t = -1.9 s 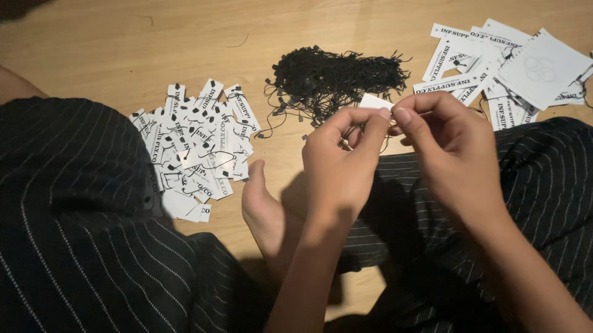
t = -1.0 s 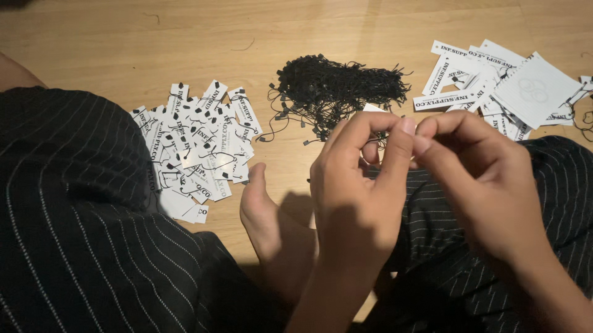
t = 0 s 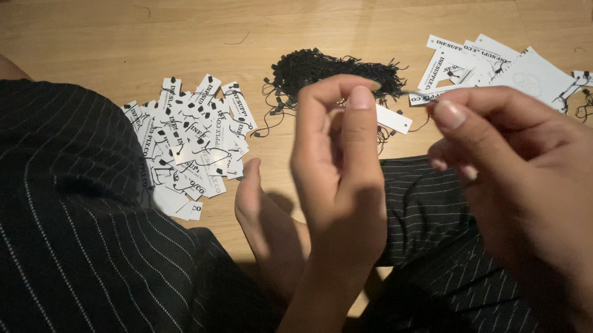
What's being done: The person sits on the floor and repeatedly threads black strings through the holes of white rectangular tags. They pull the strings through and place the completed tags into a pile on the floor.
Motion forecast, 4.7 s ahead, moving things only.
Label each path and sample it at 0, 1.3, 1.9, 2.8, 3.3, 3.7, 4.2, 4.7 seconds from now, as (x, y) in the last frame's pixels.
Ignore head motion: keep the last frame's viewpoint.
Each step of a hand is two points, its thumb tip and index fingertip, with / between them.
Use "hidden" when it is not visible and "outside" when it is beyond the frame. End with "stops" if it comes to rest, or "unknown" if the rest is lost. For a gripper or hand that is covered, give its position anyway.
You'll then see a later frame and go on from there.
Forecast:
white printed rectangular tag: (437, 93) (437, 93) (437, 93) (428, 96) (388, 107) (350, 130) (394, 136) (380, 147)
black string with plastic lock: (429, 111) (439, 95) (403, 110) hidden hidden hidden hidden hidden
left hand: (360, 98)/(375, 95) (437, 125)/(438, 115) (389, 115)/(401, 112) (333, 132)/(359, 141) (279, 140)/(353, 137) (330, 127)/(338, 139) (374, 131)/(374, 150) (357, 127)/(355, 157)
right hand: (443, 109)/(438, 108) (436, 120)/(432, 114) (409, 135)/(407, 126) (421, 109)/(420, 88) (395, 127)/(382, 123) (369, 180)/(352, 177) (381, 142)/(384, 133) (375, 152)/(361, 131)

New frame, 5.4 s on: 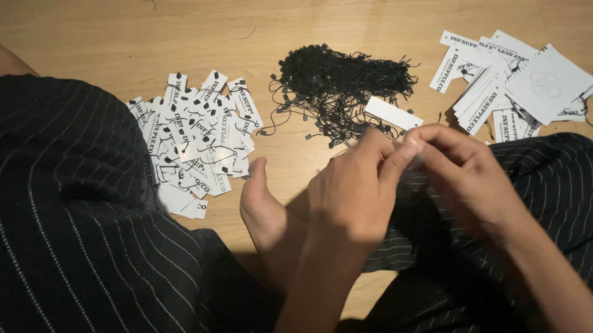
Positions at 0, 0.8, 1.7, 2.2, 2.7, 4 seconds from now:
white printed rectangular tag: (385, 148) (379, 147) (405, 164) (370, 129) (385, 152) hidden
black string with plastic lock: hidden (340, 121) (385, 131) (355, 142) (375, 141) hidden
left hand: (411, 143)/(390, 168) (328, 122)/(332, 127) (361, 120)/(354, 128) (340, 126)/(327, 141) (346, 134)/(331, 141) (326, 183)/(314, 164)
right hand: (413, 146)/(401, 148) (388, 187)/(377, 158) (414, 108)/(405, 106) (379, 147)/(370, 154) (395, 135)/(381, 149) (280, 123)/(293, 116)

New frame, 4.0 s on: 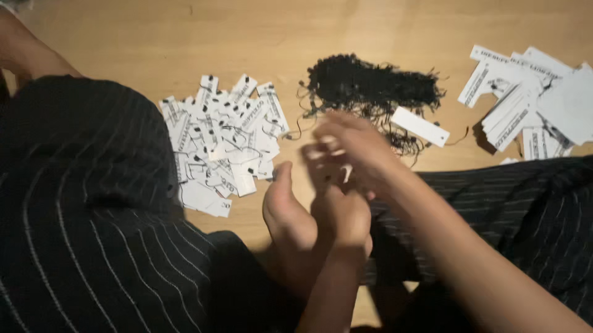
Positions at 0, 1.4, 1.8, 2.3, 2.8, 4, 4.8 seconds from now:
white printed rectangular tag: hidden (389, 127) (396, 142) (398, 153) (381, 139) (365, 148) (356, 148)
white printed rectangular tag: (420, 127) (424, 108) (410, 125) stops
left hand: (350, 190)/(336, 171) (434, 123)/(382, 132) (415, 137)/(425, 133) (399, 152)/(402, 168) (393, 146)/(395, 145) (386, 158)/(378, 152) (375, 152)/(370, 151)
right hand: (310, 130)/(320, 123) (427, 139)/(431, 142) (449, 124)/(397, 139) (466, 127)/(457, 123) (398, 135)/(379, 158) (404, 145)/(400, 147) (391, 162)/(392, 153)

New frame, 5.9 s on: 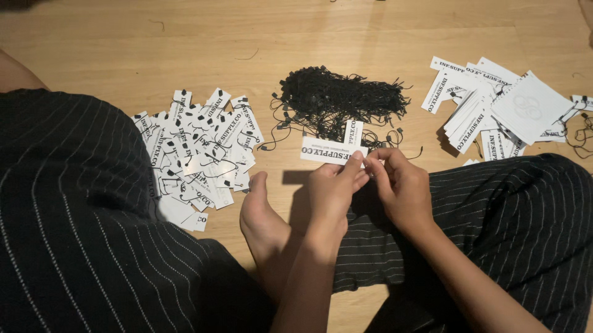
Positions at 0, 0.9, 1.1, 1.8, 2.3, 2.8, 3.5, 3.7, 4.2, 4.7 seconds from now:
white printed rectangular tag: (334, 153) (335, 154) (334, 153) (356, 137) (359, 133) (352, 141) (351, 136) (350, 132) (309, 133) (342, 135)
black string with plastic lock: (365, 164) hidden hidden hidden hidden hidden (356, 170) (359, 170) (341, 132) (349, 172)
left hand: (360, 150)/(356, 161) (360, 166)/(358, 166) (357, 167)/(355, 167) (371, 156)/(371, 158) (365, 162)/(371, 156) (354, 162)/(362, 161) (338, 158)/(347, 154) (345, 153)/(349, 146) (339, 132)/(339, 135) (350, 160)/(340, 158)
right hand: (371, 163)/(370, 159) (369, 165)/(370, 162) (367, 167)/(369, 164) (373, 155)/(369, 162) (366, 160)/(359, 165) (361, 167)/(354, 178) (353, 174)/(350, 174) (362, 167)/(359, 171) (417, 142)/(412, 152) (344, 199)/(344, 194)

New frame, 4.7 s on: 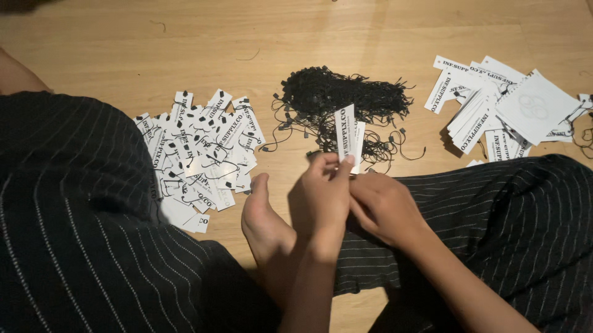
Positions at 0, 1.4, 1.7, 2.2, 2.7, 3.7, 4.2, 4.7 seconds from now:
white printed rectangular tag: (346, 137) (340, 145) (352, 144) (340, 146) (349, 151) (186, 169) stops
white printed rectangular tag: (359, 145) (359, 145) (359, 145) (359, 145) (359, 145) (359, 145) (359, 145) (339, 119)
black string with plastic lock: (352, 173) (355, 171) (355, 172) (366, 144) (372, 170) (260, 173) (214, 174) (214, 174)
left hand: (353, 162)/(343, 160) (354, 162)/(354, 159) (353, 163)/(350, 160) (366, 149)/(364, 155) (370, 164)/(365, 165) (268, 150)/(233, 138) (358, 163)/(327, 164) (331, 142)/(339, 154)
right hand: (347, 200)/(347, 195) (361, 172)/(358, 169) (357, 174)/(361, 172) (367, 162)/(362, 164) (373, 156)/(370, 152) (376, 175)/(372, 171) (367, 173)/(369, 170) (383, 155)/(377, 146)

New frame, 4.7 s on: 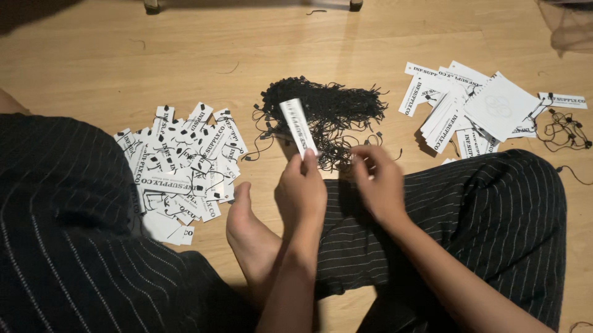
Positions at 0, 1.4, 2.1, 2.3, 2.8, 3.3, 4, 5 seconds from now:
white printed rectangular tag: (299, 129) (336, 117) (358, 110) (343, 119) (352, 130) (355, 146) (351, 137) (355, 126)
black string with plastic lock: (352, 161) (346, 154) (346, 156) (346, 157) (343, 161) (341, 168) (343, 171) (352, 163)
left hand: (306, 149)/(316, 160) (342, 134)/(349, 128) (357, 135)/(366, 143) (342, 145)/(338, 142) (340, 153)/(342, 153) (335, 161)/(342, 162) (340, 164)/(347, 159) (347, 152)/(353, 145)
right hand: (357, 159)/(351, 151) (347, 161)/(339, 155) (355, 156)/(355, 153) (349, 156)/(350, 156) (344, 159)/(339, 166) (338, 162)/(334, 172) (343, 158)/(347, 176) (361, 144)/(357, 153)

